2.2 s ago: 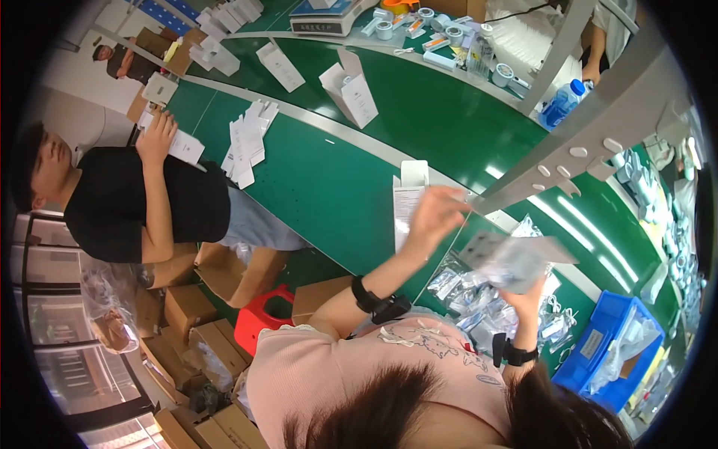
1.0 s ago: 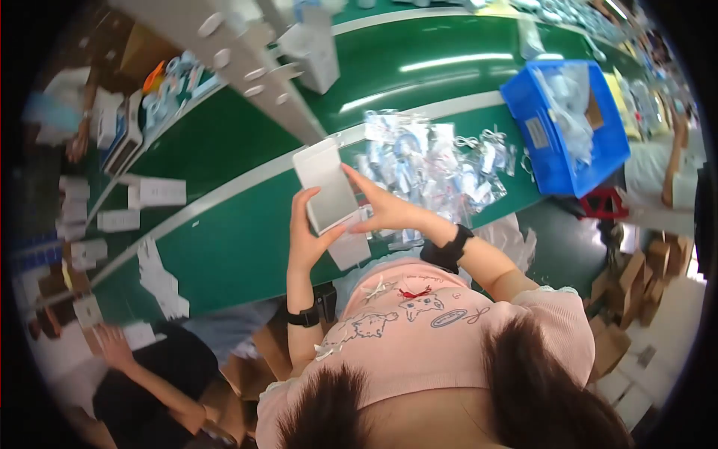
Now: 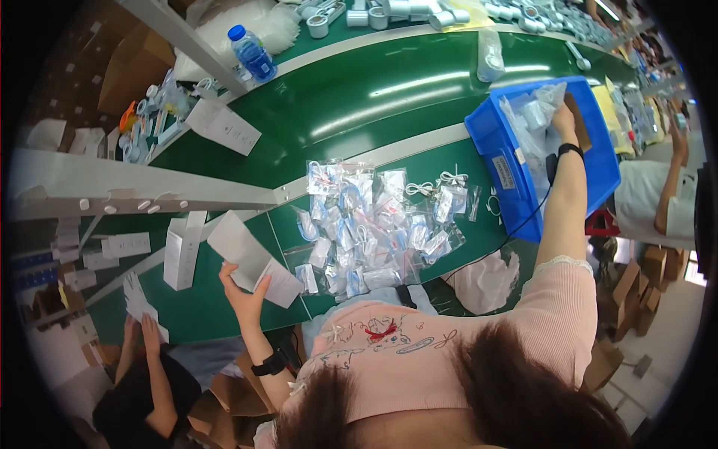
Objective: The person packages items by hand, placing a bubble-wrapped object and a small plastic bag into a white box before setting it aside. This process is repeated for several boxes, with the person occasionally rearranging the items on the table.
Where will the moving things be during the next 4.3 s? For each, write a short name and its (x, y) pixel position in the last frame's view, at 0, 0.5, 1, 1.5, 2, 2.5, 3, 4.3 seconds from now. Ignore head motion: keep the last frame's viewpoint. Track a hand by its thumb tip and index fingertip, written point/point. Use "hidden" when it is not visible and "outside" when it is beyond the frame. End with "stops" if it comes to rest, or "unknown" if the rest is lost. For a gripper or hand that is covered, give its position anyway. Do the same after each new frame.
white product box: (256, 260) (273, 247) (248, 222) (250, 243) (246, 239) (243, 250) (302, 92) (191, 184)
white product box: (183, 253) (183, 253) (183, 253) (183, 253) (183, 253) (183, 249) (253, 265) (255, 265)
bubble-wrapped handheld fan: (536, 112) (457, 129) (262, 226) (260, 242) hidden hidden hidden hidden
bubble-wrapped handheld fan: hidden hidden hidden hidden (387, 90) (387, 90) (387, 90) (240, 238)
small plastic accessory bag: hidden hidden hidden (333, 172) (242, 259) (250, 251) (304, 86) hidden
left hand: (266, 276)/(235, 264) (294, 264)/(254, 253) (295, 248)/(253, 248) (266, 261)/(244, 250) (249, 251)/(242, 249) (189, 244)/(161, 234) (263, 265)/(231, 244) (280, 264)/(243, 264)
right hand: (547, 107)/(555, 97) (466, 119)/(468, 87) (279, 235)/(261, 221) (333, 170)/(331, 156) (256, 259)/(250, 256) (273, 270)/(247, 223) (310, 118)/(322, 66) (240, 242)/(232, 223)

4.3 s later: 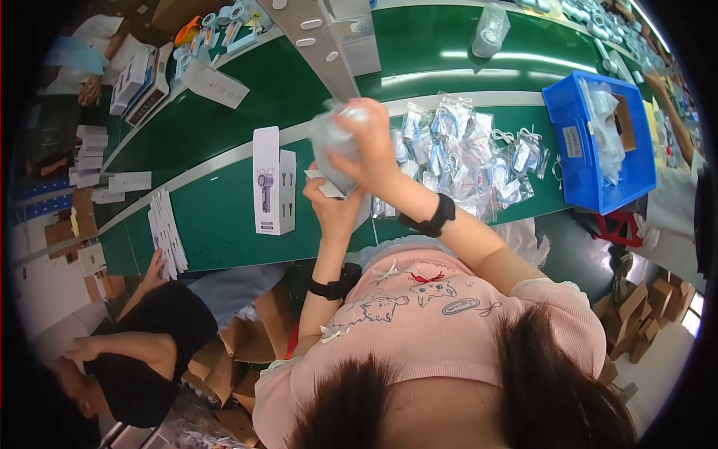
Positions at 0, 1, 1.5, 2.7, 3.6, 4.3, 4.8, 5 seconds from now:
white product box: (334, 180) (329, 152) (324, 157) (291, 40) stops
white product box: (273, 185) (273, 185) (273, 185) (316, 188) (344, 164) (361, 141) (357, 142) (367, 136)
bubble-wrapped handheld fan: (490, 31) (490, 31) (490, 31) (418, 27) (375, 116) (361, 153) hidden hidden
small plastic accessory bag: hidden (328, 180) (329, 162) (352, 18) hidden hidden hidden hidden
small plastic accessory bag: hidden (453, 114) (453, 114) (453, 114) (453, 114) (452, 105) (365, 153) (374, 145)
left hand: (363, 182)/(320, 177) (324, 168)/(317, 166) (316, 167)/(311, 167) (335, 191)/(320, 161) (368, 183)/(329, 172) (367, 164)/(352, 152) (354, 153)/(345, 154) (343, 149)/(336, 143)
right hand: (343, 139)/(346, 111) (363, 169)/(344, 168) (363, 194)/(337, 180) (403, 33)/(422, 7) (370, 128)/(388, 92) (448, 109)/(453, 93) (388, 166)/(376, 151) (385, 173)/(376, 133)

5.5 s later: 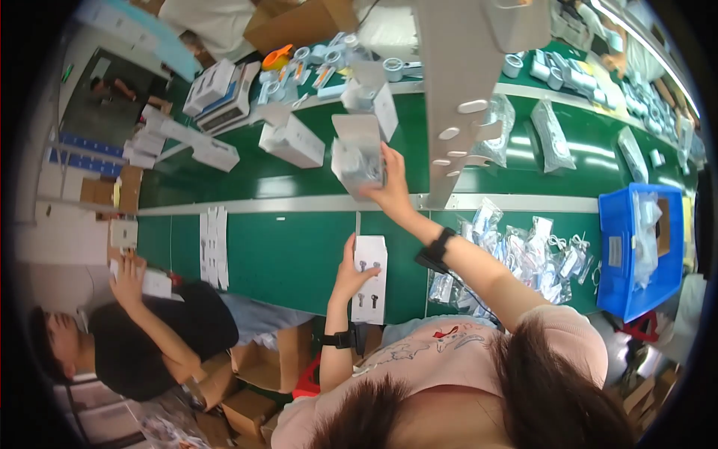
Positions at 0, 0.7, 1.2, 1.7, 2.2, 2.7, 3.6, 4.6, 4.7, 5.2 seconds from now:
white product box: (359, 157) hidden hidden (260, 184) stops
white product box: (368, 278) (374, 272) (374, 272) (374, 272) (376, 270) (418, 230) (432, 254) (436, 251) (444, 251) (344, 167)
white product box: hidden hidden hidden hidden (370, 226) (370, 226) (370, 226) (370, 226) (368, 211) (371, 278)
bubble-wrapped handheld fan: (496, 129) (496, 129) (524, 150) (565, 238) (548, 227) (533, 228) (438, 271) hidden hidden hidden
bubble-wrapped handheld fan: (551, 135) (529, 125) (581, 233) (582, 242) stops
small plastic accessory bag: hidden hidden hidden (479, 210) (479, 210) (480, 210) (481, 211) (441, 248) (441, 245) (346, 175)
left hand: (377, 270)/(358, 237) (491, 214)/(489, 192) (527, 168)/(502, 153) (435, 245)/(426, 225) (387, 255)/(368, 224) (432, 255)/(404, 234) (444, 272)/(416, 262) (410, 241)/(399, 235) (396, 228)/(378, 218) (369, 297)/(351, 268)
right hand: (364, 195)/(377, 148) (527, 140)/(534, 116) (580, 248)/(590, 222) (562, 212)/(575, 200) (545, 210)/(553, 184) (563, 186)/(571, 164) (474, 220)/(479, 205) (456, 273)/(448, 250) (450, 273)/(451, 234) (350, 204)/(370, 150)

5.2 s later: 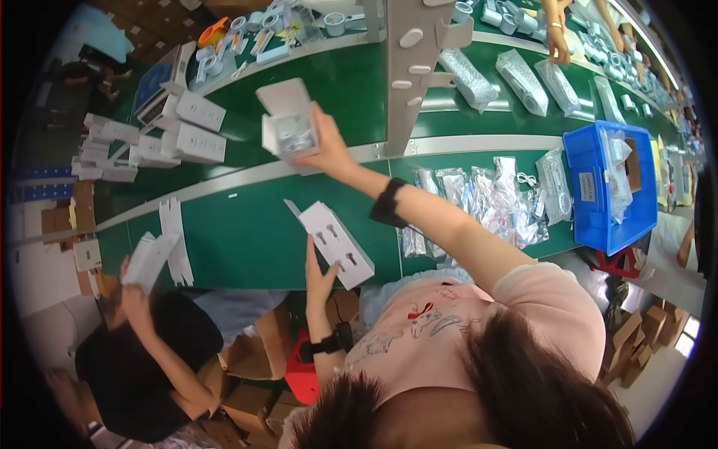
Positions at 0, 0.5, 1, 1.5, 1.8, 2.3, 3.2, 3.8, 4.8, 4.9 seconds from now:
white product box: (289, 126) (271, 141) stops
white product box: (334, 241) (343, 244) (358, 188) (379, 189) (374, 192) (368, 208) (346, 143) (314, 134) stops
white product box: hidden hidden (271, 195) (271, 195) (271, 195) (271, 195) (274, 214) (326, 254) (352, 196) (356, 188)
bubble-wrapped handheld fan: (468, 79) (468, 79) (444, 118) (450, 196) (394, 199) (378, 229) hidden hidden hidden hidden
bubble-wrapped handheld fan: (522, 82) (522, 82) (522, 82) (522, 82) (522, 82) (522, 82) (522, 82) hidden (386, 174) (386, 171)
small plastic accessory bag: hidden (425, 184) (425, 184) (425, 184) (425, 184) (431, 172) (349, 148) (311, 140) stops
left hand: (336, 263)/(312, 234) (345, 242)/(319, 226) (378, 218)/(343, 190) (399, 211)/(364, 199) (390, 215)/(355, 206) (374, 224)/(360, 213) (295, 237)/(253, 229) (324, 257)/(303, 239) (384, 208)/(343, 206) (389, 211)/(350, 208)
right hand: (301, 165)/(317, 104) (429, 135)/(428, 135) (428, 105)/(416, 76) (413, 157)/(458, 133) (414, 186)/(418, 165) (427, 182)/(429, 158) (347, 182)/(359, 124) (429, 123)/(427, 112) (392, 184)/(402, 150) (388, 195)/(387, 161)

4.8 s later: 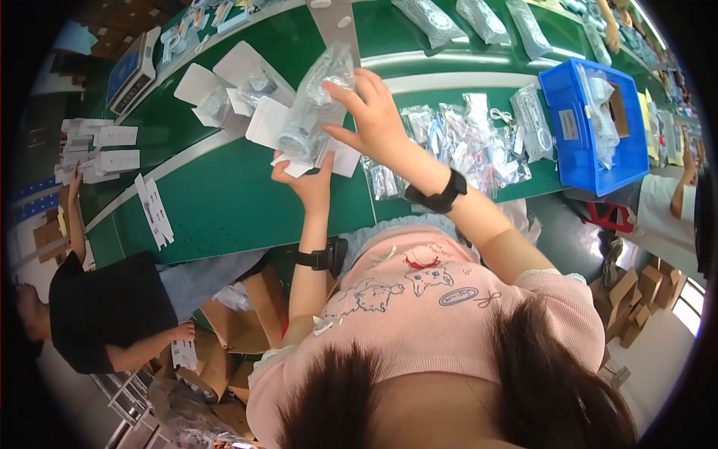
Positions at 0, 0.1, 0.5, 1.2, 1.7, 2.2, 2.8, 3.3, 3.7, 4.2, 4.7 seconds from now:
white product box: (301, 144) (305, 135) (310, 121) (326, 122) (333, 115) (318, 119) (213, 156) (193, 140) stops
bubble-wrapped handheld fan: (314, 107) (312, 103) (315, 136) hidden hidden hidden hidden hidden hidden hidden hidden
bubble-wrapped handheld fan: (430, 20) (430, 20) (430, 20) (430, 20) (430, 20) (430, 20) (430, 20) (400, 13) (386, 10) (494, 85) (518, 148)
bubble-wrapped handheld fan: (482, 20) (482, 20) (482, 20) (482, 20) (482, 20) (482, 20) (482, 20) (386, 40) (531, 93) (540, 103) (540, 103)
bubble-wrapped handheld fan: (527, 28) (527, 28) (527, 28) (527, 28) (527, 28) (527, 28) (527, 28) (527, 28) (527, 28) (527, 28) (431, 16)
bubble-wrapped handheld fan: hidden hidden hidden hidden hidden hidden (510, 18) (510, 18) (510, 18) (499, 17) (557, 101)
small plastic accessory bag: hidden hidden hidden (352, 131) (333, 122) (316, 122) (212, 160) hidden hidden hidden hidden
left hand: (336, 152)/(292, 155) (344, 155)/(301, 155) (351, 146)/(304, 144) (321, 141)/(315, 138) (324, 137)/(317, 135) (312, 133)/(305, 131) (197, 170)/(193, 169) (251, 153)/(245, 154) (411, 43)/(391, 22) (512, 117)/(496, 95) (451, 33)/(433, 17)
right hand: (333, 121)/(333, 81) (329, 133)/(318, 95) (392, 109)/(391, 88) (376, 121)/(351, 114) (378, 113)/(359, 117) (346, 151)/(332, 139) (360, 24)/(364, 10) (381, 38)/(380, 28) (526, 118)/(535, 100) (487, 33)/(503, 17) (553, 130)/(555, 99)

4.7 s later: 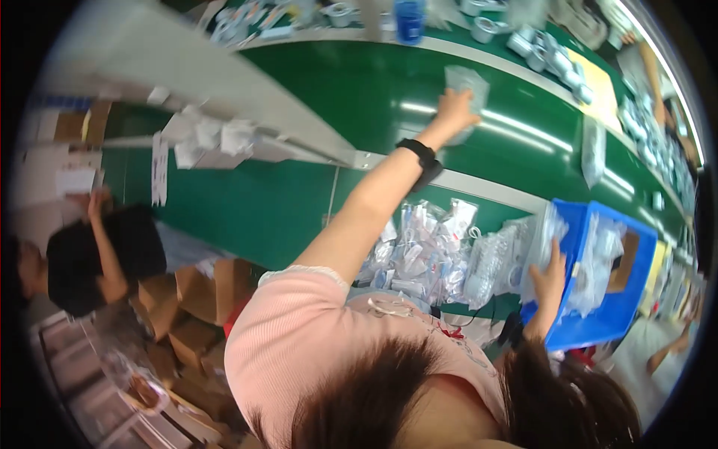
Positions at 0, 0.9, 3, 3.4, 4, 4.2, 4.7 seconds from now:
white product box: hidden hidden (75, 351) (235, 194) (269, 222) (298, 197) (327, 212)
bubble-wrapped handheld fan: (462, 101) (504, 199) stops
bubble-wrapped handheld fan: (543, 249) (527, 263) stops
bubble-wrapped handheld fan: (592, 152) (592, 152) (592, 152) (592, 152) (440, 143) (436, 184) (360, 192)
left hand: (478, 125)/(470, 99) (344, 262)/(349, 243) unknown
right hand: (534, 267)/(554, 236) (450, 363)/(553, 358) unknown

